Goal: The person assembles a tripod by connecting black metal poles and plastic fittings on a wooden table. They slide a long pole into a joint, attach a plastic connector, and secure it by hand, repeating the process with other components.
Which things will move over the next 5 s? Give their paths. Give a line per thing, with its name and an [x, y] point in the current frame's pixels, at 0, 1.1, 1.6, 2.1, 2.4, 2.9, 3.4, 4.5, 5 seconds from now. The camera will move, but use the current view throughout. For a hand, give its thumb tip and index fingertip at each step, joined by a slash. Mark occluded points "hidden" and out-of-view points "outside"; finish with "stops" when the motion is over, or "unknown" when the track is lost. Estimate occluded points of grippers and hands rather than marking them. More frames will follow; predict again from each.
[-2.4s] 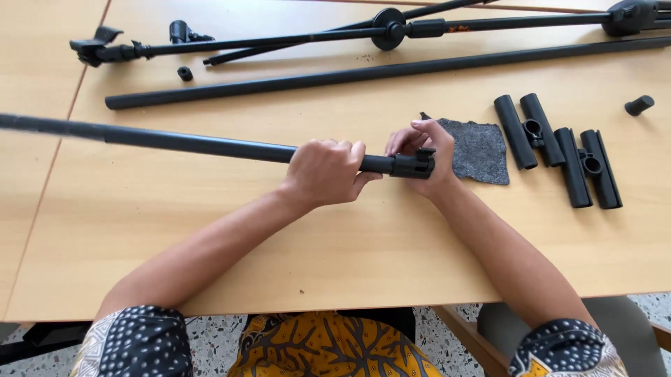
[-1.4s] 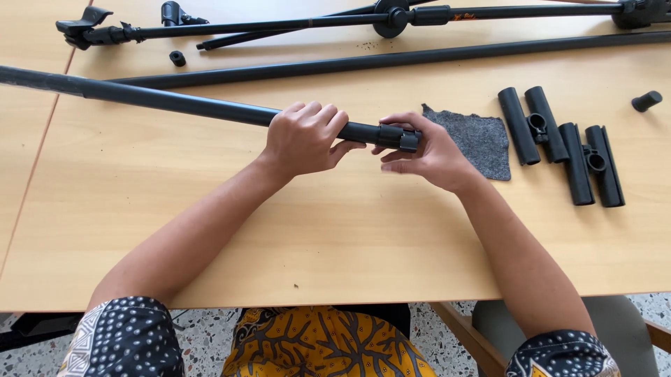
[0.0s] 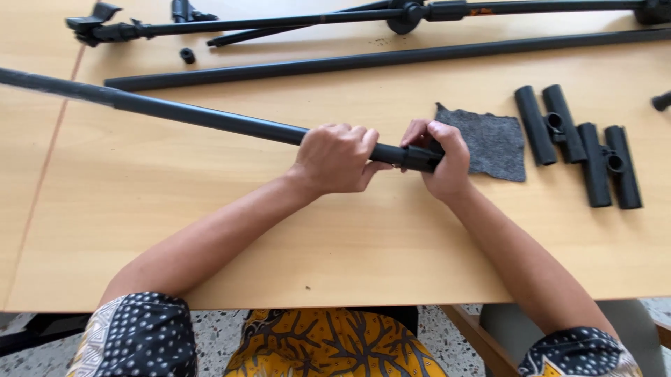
long black pole with white label: [155, 108] [106, 79] [130, 86] [110, 79] [99, 73] [128, 79] [137, 81] [72, 87] [83, 89]
black plastic clamp collar with flip lever: [423, 159] [403, 134] [426, 147] [430, 138] [428, 135] [423, 138] [423, 139] [349, 144] [355, 142]
left hand: [385, 167]/[364, 145] [360, 142]/[313, 120] [381, 153]/[334, 130] [377, 156]/[326, 124] [373, 151]/[314, 121] [376, 149]/[337, 120] [339, 134]/[298, 127] [273, 138]/[242, 120] [275, 137]/[246, 121]
right hand: [432, 126]/[407, 143] [406, 163]/[418, 125] [391, 163]/[408, 133] [399, 171]/[412, 120] [412, 159]/[418, 114] [393, 158]/[415, 120] [394, 152]/[408, 125] [319, 133]/[336, 152] [326, 157]/[335, 137]

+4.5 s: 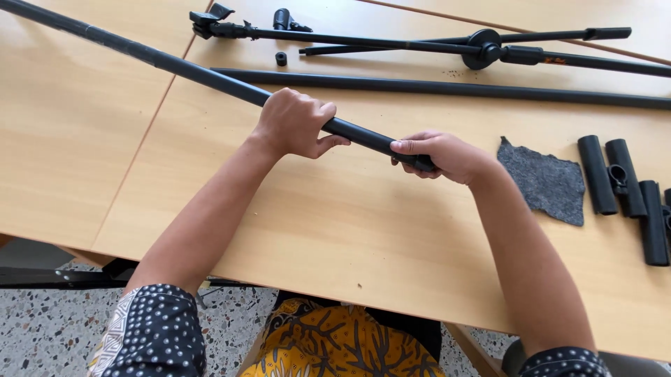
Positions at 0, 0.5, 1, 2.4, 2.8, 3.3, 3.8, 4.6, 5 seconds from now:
long black pole with white label: [191, 71] [197, 74] [190, 82] [171, 67] [168, 66] [169, 63] [156, 58] [157, 44] [187, 67]
black plastic clamp collar with flip lever: [417, 159] [418, 159] [419, 158] [406, 143] [404, 141] [400, 135] [397, 129] [407, 140] [423, 145]
left hand: [342, 143]/[318, 123] [344, 143]/[320, 124] [350, 148]/[324, 128] [337, 127]/[293, 113] [335, 125]/[290, 112] [334, 120]/[293, 106] [328, 107]/[285, 100] [342, 109]/[291, 109] [358, 115]/[305, 122]
right hand: [391, 144]/[402, 165] [388, 169]/[398, 152] [393, 164]/[409, 150] [417, 166]/[409, 135] [416, 164]/[411, 136] [406, 160]/[404, 128] [404, 147]/[403, 115] [392, 159]/[403, 127] [407, 159]/[410, 149]

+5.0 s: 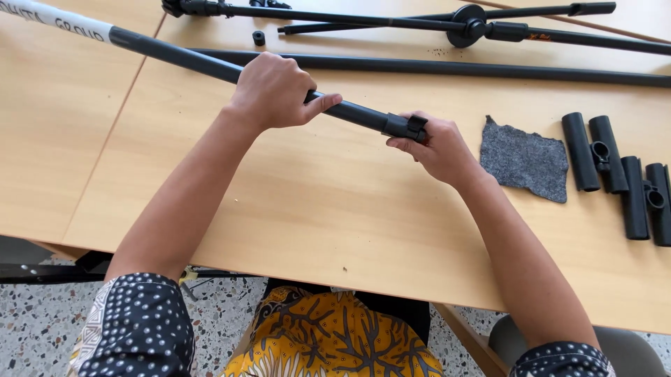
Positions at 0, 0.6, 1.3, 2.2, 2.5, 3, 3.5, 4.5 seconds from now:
long black pole with white label: [152, 47] [166, 60] [177, 64] [169, 73] [160, 70] [143, 64] [167, 72] [166, 71]
black plastic clamp collar with flip lever: [406, 128] [407, 138] [414, 145] [383, 154] [388, 150] [384, 146] [406, 157] [379, 156]
left hand: [338, 98]/[284, 106] [346, 132]/[300, 113] [351, 139]/[314, 114] [367, 162]/[361, 140] [367, 159]/[365, 137] [359, 155]/[353, 130] [384, 167]/[378, 142] [360, 155]/[358, 134]
right hand: [390, 143]/[393, 132] [381, 148]/[390, 126] [431, 116]/[400, 128] [369, 158]/[377, 144] [367, 156]/[383, 127] [396, 170]/[367, 130] [431, 119]/[393, 135] [376, 168]/[368, 146]

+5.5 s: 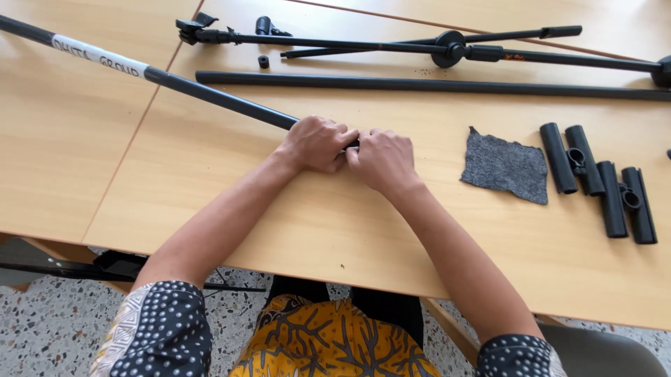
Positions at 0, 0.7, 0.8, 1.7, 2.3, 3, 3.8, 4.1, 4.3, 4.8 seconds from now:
long black pole with white label: [178, 84] [157, 75] [156, 74] [166, 75] [157, 70] [162, 77] [171, 84] [169, 87] [167, 90] [162, 85]
black plastic clamp collar with flip lever: [363, 149] [367, 139] [367, 139] [376, 148] [359, 137] [363, 145] [356, 151] [354, 152] [355, 152] [380, 160]
left hand: [349, 156]/[349, 139] [344, 145]/[335, 126] [343, 144]/[332, 126] [351, 150]/[346, 129] [339, 135]/[333, 122] [340, 146]/[335, 136] [341, 157]/[336, 141] [346, 155]/[334, 144] [347, 157]/[336, 144] [347, 150]/[342, 143]
right hand: [352, 148]/[368, 149] [375, 126]/[359, 123] [392, 118]/[356, 120] [393, 115]/[362, 127] [349, 150]/[354, 125] [340, 151]/[352, 137] [339, 150]/[351, 148] [346, 148]/[354, 147] [345, 146]/[354, 149] [351, 169]/[365, 169]

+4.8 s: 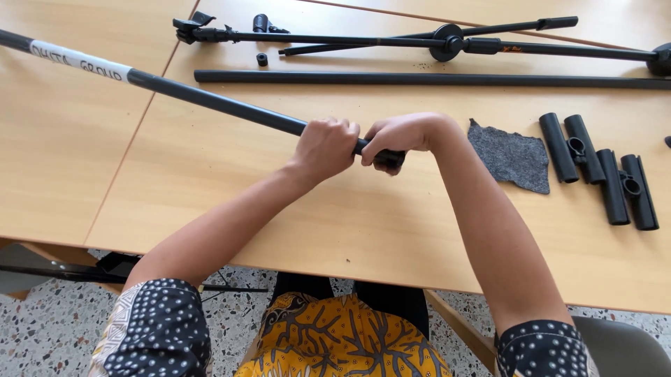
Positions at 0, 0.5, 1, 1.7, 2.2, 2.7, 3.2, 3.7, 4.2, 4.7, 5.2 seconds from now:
long black pole with white label: [165, 86] [176, 90] [171, 85] [143, 77] [141, 71] [138, 71] [145, 74] [148, 75] [160, 81] [155, 74] [149, 69]
black plastic clamp collar with flip lever: [386, 156] [381, 164] [380, 165] [406, 141] [378, 137] [389, 141] [382, 125] [382, 128] [387, 130] [388, 124] [394, 130]
left hand: [350, 147]/[345, 140] [345, 159]/[340, 153] [342, 150]/[335, 147] [316, 135]/[312, 123] [329, 133]/[323, 122] [328, 132]/[321, 123] [330, 132]/[323, 127] [329, 131]/[329, 125] [345, 138]/[362, 131] [339, 127]/[362, 114] [335, 124]/[347, 115]
right hand: [357, 166]/[370, 166] [355, 176]/[370, 173] [360, 163]/[367, 170] [397, 157]/[398, 127] [371, 152]/[379, 129] [384, 152]/[397, 131] [395, 132]/[398, 107] [401, 134]/[387, 121] [419, 123]/[389, 130] [410, 121]/[389, 132] [413, 128]/[401, 117]

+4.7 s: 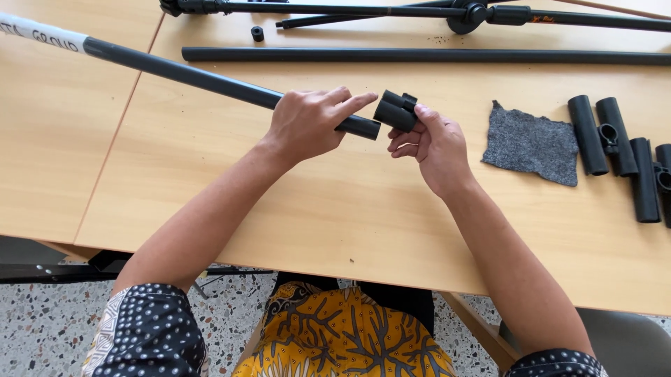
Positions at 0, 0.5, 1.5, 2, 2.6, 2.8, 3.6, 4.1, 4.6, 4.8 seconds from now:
long black pole with white label: [126, 57] [119, 51] [123, 54] [125, 56] [133, 58] [133, 58] [139, 60] [135, 54] stops
black plastic clamp collar with flip lever: [396, 111] [403, 118] [393, 124] [392, 126] [386, 128] [388, 127] [391, 130] [390, 121] stops
left hand: [341, 115]/[367, 101] [336, 111]/[350, 102] [335, 115]/[350, 103] [335, 120]/[347, 103] [352, 137]/[355, 113] [357, 134]/[353, 115] [363, 135]/[357, 115] [345, 125]/[318, 105] [348, 127]/[327, 104] [350, 124]/[330, 101]
right hand: [421, 108]/[397, 120] [424, 116]/[411, 103] [405, 125]/[426, 101] [399, 128]/[416, 99] [389, 134]/[409, 106] [392, 133]/[411, 109] [394, 134]/[407, 114] [396, 125]/[401, 109] [399, 123]/[401, 114] [400, 123]/[403, 116]

